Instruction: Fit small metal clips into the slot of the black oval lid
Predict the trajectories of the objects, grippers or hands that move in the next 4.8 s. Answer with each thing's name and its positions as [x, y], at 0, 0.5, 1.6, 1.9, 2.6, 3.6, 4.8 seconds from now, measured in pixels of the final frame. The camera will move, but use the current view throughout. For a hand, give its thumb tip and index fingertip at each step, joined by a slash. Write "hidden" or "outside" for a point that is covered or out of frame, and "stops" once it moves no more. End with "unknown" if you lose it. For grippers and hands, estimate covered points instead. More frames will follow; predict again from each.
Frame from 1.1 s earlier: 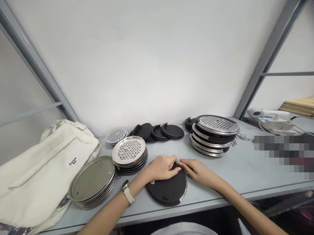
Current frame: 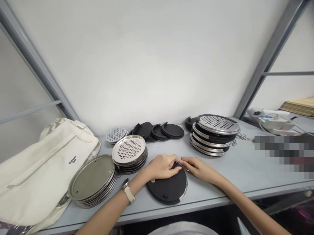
black oval lid with metal rim: [167, 181] [166, 178] [168, 183] [168, 181] [167, 181] [163, 173] [167, 182]
left hand: [179, 169]/[175, 166] [177, 167]/[177, 161] [179, 168]/[176, 160] [179, 167]/[176, 162] [179, 168]/[174, 166] [174, 161]/[174, 155] [179, 170]/[175, 162]

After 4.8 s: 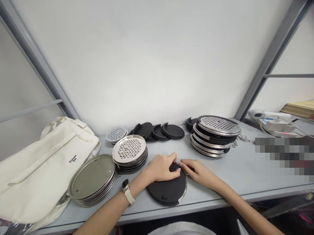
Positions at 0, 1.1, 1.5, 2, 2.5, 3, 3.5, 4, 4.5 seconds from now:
black oval lid with metal rim: [166, 183] [166, 182] [166, 181] [166, 180] [164, 175] [164, 177] [164, 180] stops
small metal clip: [179, 164] [180, 163] [179, 163] [180, 163] [183, 159] [185, 158] [182, 160] [178, 161] [178, 162]
left hand: [179, 170]/[175, 163] [178, 170]/[174, 168] [178, 169]/[176, 167] [178, 168]/[177, 165] [175, 164]/[177, 159] [175, 167]/[172, 165] [176, 170]/[173, 168] stops
right hand: [180, 163]/[184, 174] [180, 163]/[186, 173] [180, 162]/[187, 172] [180, 163]/[186, 172] [183, 158]/[188, 167] [185, 156]/[186, 163] [184, 159]/[185, 165] [178, 161]/[180, 170] [178, 161]/[183, 172]

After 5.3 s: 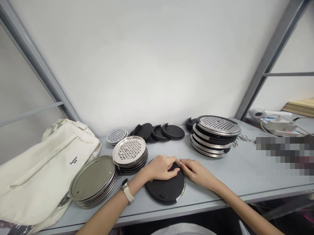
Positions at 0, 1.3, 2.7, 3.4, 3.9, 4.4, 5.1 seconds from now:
left hand: [178, 170]/[174, 168] [174, 164]/[174, 158] [179, 171]/[176, 167] [178, 172]/[176, 168] [179, 172]/[175, 169] [177, 168]/[177, 167] [179, 173]/[176, 171]
right hand: [179, 162]/[181, 172] [181, 159]/[189, 169] [179, 164]/[183, 174] [179, 164]/[181, 174] [179, 164]/[184, 174] [181, 162]/[190, 171] [180, 165]/[179, 173]

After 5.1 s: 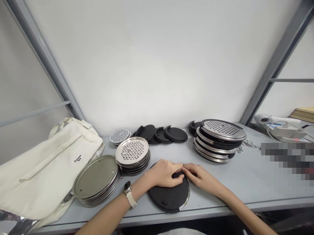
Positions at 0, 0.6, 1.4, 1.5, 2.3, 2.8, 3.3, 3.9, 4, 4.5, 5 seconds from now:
black oval lid with metal rim: [168, 187] [169, 185] [169, 184] [169, 185] [169, 184] [166, 179] [166, 181] [168, 186] stops
left hand: [182, 177]/[178, 174] [182, 173]/[180, 168] [181, 173]/[178, 170] [181, 173]/[178, 170] [181, 173]/[179, 170] [177, 166]/[175, 162] [178, 169]/[174, 170] [181, 174]/[176, 175] [181, 174]/[175, 174] [181, 173]/[177, 170] [182, 172]/[178, 169]
right hand: [182, 169]/[181, 176] [183, 167]/[185, 177] [182, 166]/[186, 177] [182, 166]/[186, 177] [184, 166]/[190, 177] [184, 164]/[192, 173] [184, 166]/[192, 175] [182, 168]/[186, 178] [183, 168]/[186, 178] [183, 166]/[187, 177] [184, 167]/[192, 177]

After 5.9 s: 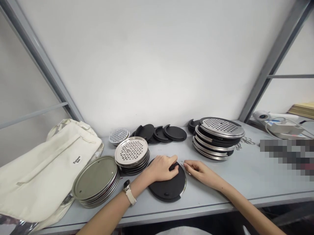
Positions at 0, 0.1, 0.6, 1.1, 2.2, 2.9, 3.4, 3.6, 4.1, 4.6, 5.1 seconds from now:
left hand: [177, 168]/[175, 166] [177, 169]/[175, 167] [179, 172]/[177, 170] [180, 170]/[179, 161] [177, 166]/[173, 164] [180, 171]/[178, 163] [180, 171]/[183, 161] [179, 172]/[183, 161] [180, 172]/[181, 163] stops
right hand: [183, 164]/[193, 174] [183, 165]/[192, 174] [181, 166]/[185, 176] [181, 165]/[189, 175] [182, 165]/[190, 175] [182, 165]/[188, 177] [182, 165]/[185, 176] [182, 165]/[186, 176] [182, 166]/[187, 177] [182, 165]/[189, 176] [183, 165]/[190, 175]

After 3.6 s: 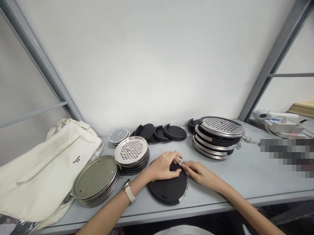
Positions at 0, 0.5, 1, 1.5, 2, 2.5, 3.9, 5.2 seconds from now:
left hand: [179, 171]/[183, 161] [180, 171]/[181, 162] [180, 171]/[180, 165] [175, 165]/[180, 163] [177, 165]/[172, 163] [180, 171]/[176, 169] [179, 171]/[178, 167] [180, 171]/[180, 164]

